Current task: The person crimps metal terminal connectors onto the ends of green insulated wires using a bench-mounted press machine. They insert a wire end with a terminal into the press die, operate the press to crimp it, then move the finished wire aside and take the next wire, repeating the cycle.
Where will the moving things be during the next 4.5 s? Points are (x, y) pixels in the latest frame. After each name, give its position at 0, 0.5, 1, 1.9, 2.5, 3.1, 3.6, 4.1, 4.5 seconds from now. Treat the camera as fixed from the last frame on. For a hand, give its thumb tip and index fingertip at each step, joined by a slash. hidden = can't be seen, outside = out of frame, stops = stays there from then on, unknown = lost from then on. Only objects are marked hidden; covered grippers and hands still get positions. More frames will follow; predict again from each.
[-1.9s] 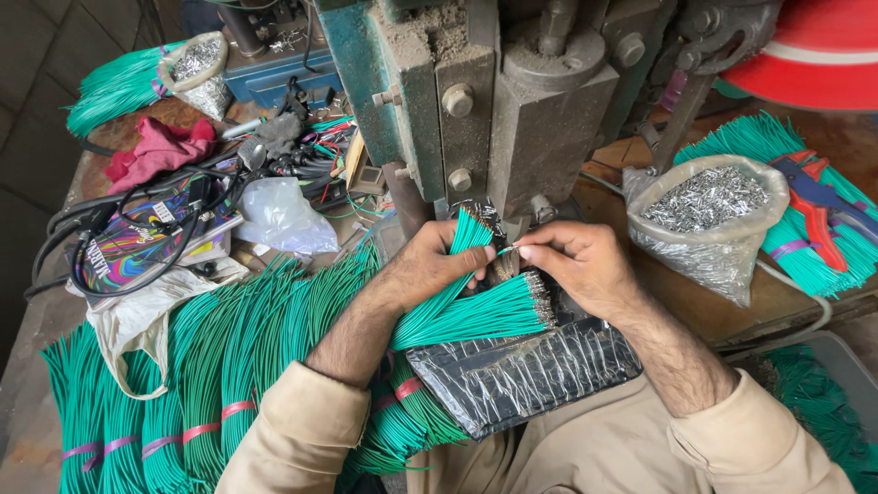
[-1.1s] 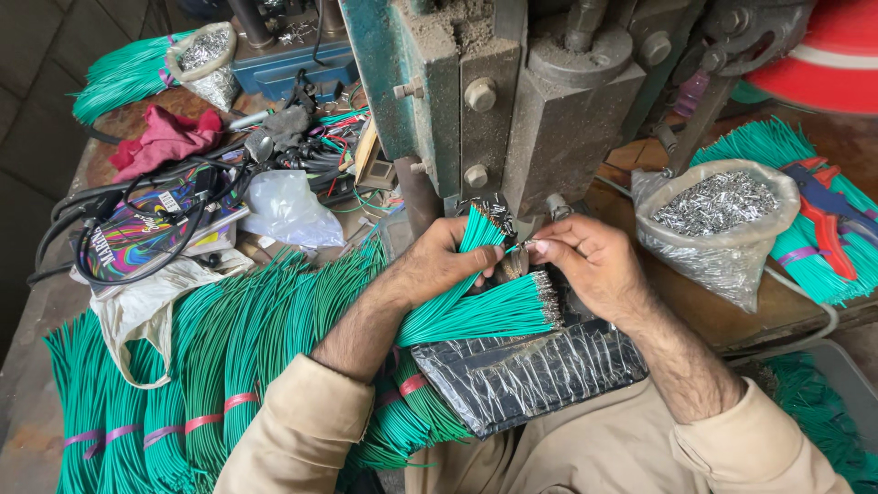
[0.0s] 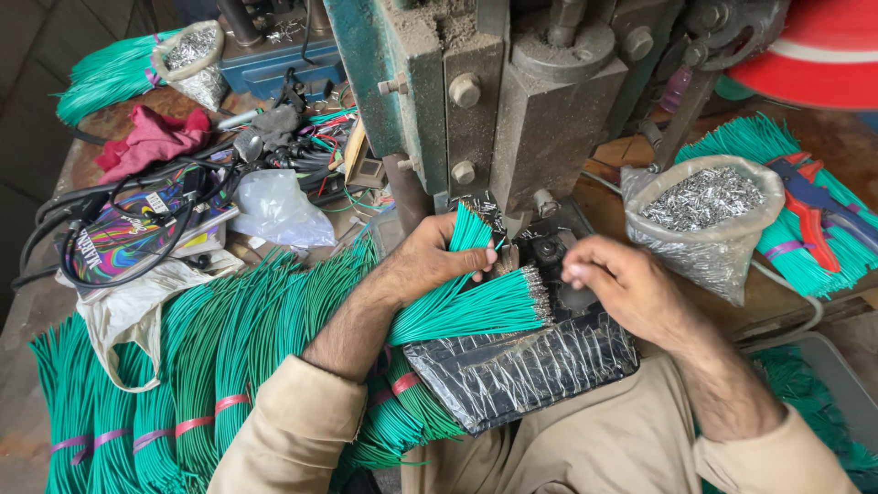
left hand: (493, 257)/(490, 257) (489, 255)/(487, 259) (498, 281)/(494, 265) (488, 267)/(488, 259) (490, 259)/(489, 265) (488, 255)/(486, 263) (489, 255)/(483, 263) (492, 256)/(490, 260) (495, 259)/(494, 262)
right hand: (575, 273)/(569, 268) (523, 247)/(518, 242) (581, 242)/(575, 232) (616, 259)/(610, 254) (596, 268)/(581, 266) (528, 246)/(523, 239) (523, 251)/(519, 248) (568, 299)/(568, 289) (575, 295)/(570, 281)

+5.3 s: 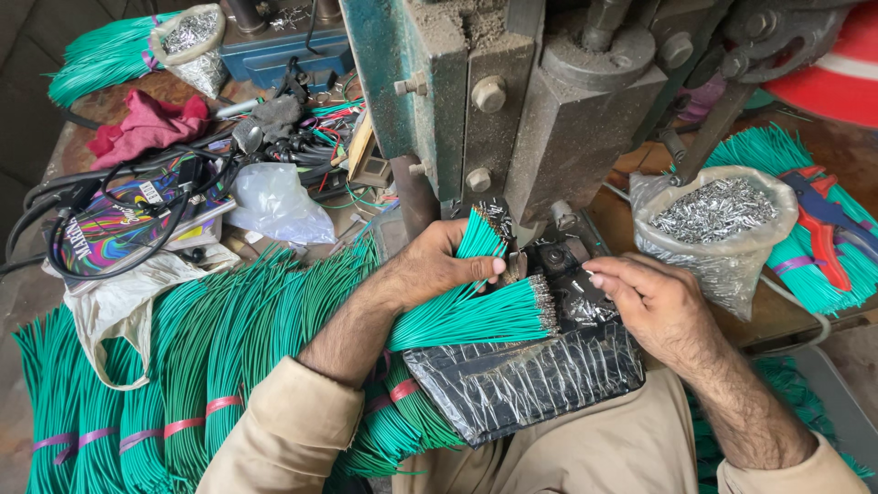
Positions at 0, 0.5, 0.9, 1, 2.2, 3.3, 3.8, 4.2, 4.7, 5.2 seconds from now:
right hand: (605, 277)/(593, 261) (596, 283)/(595, 269) (576, 254)/(567, 244) (549, 258)/(539, 242) (574, 281)/(573, 275) (532, 253)/(525, 248) (558, 276)/(551, 266) (581, 256)/(576, 255) (530, 250)/(525, 246) (531, 257)/(521, 250)

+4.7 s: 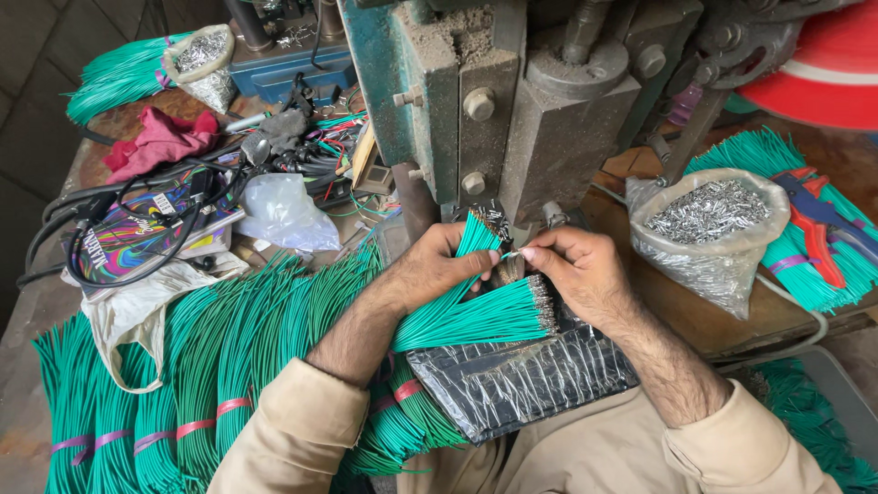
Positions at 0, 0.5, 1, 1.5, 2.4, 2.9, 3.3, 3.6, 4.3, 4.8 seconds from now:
right hand: (530, 254)/(525, 250) (531, 260)/(521, 253) (577, 266)/(572, 261) (532, 257)/(526, 252) (589, 272)/(585, 268) (534, 251)/(528, 246) (527, 253)/(522, 250) (528, 255)/(524, 255) (574, 294)/(573, 286) (536, 250)/(530, 245)

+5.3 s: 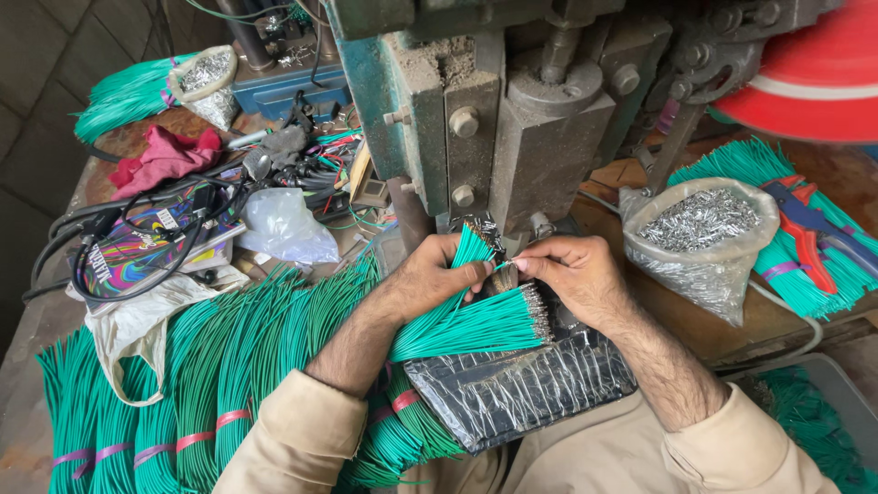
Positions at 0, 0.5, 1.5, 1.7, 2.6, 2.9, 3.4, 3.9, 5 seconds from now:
right hand: (524, 264)/(519, 260) (561, 288)/(551, 278) (526, 267)/(523, 261) (525, 270)/(519, 263) (592, 287)/(586, 272) (535, 265)/(527, 255) (526, 267)/(522, 261) (580, 308)/(574, 296) (527, 265)/(523, 262)

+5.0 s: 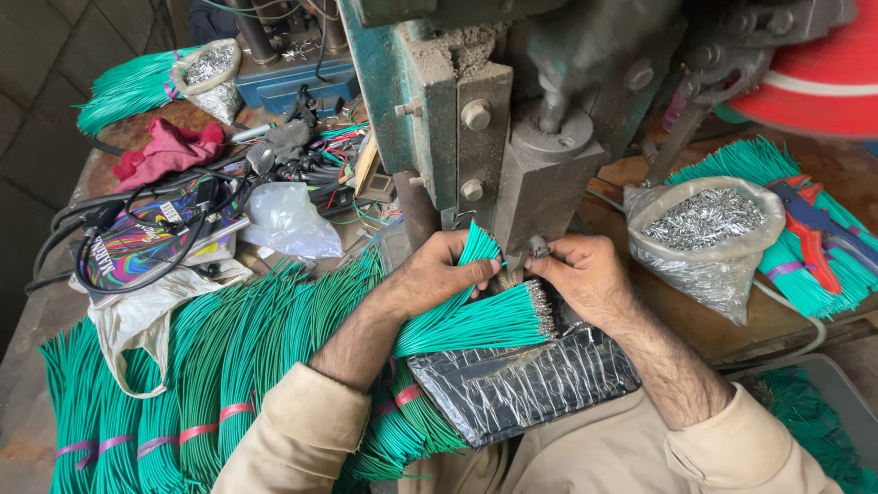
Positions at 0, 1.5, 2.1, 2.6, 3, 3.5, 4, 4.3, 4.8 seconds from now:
right hand: (530, 262)/(526, 259) (528, 262)/(526, 260) (541, 275)/(532, 266) (565, 273)/(556, 267) (528, 262)/(525, 258) (524, 267)/(519, 260) (574, 315)/(571, 306) (572, 267)/(564, 262) (529, 263)/(524, 259)

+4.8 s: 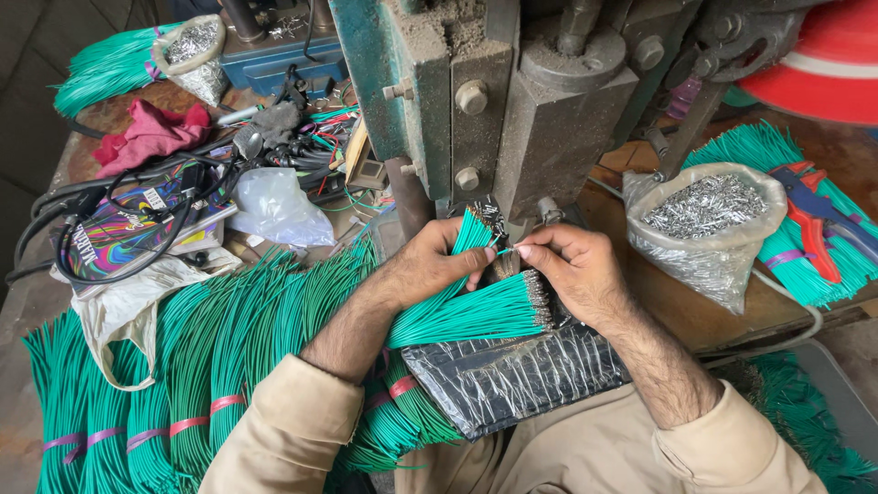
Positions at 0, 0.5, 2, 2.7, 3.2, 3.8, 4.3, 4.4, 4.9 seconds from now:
left hand: (493, 256)/(484, 268) (490, 257)/(483, 266) (492, 256)/(487, 261) (497, 274)/(493, 261) (492, 260)/(485, 262) stops
right hand: (525, 251)/(521, 248) (525, 251)/(521, 247) (524, 249)/(519, 244) (557, 281)/(547, 273) (554, 255)/(544, 249) (524, 249)/(520, 245) (522, 251)/(515, 246) (531, 260)/(521, 250) (570, 284)/(561, 271)

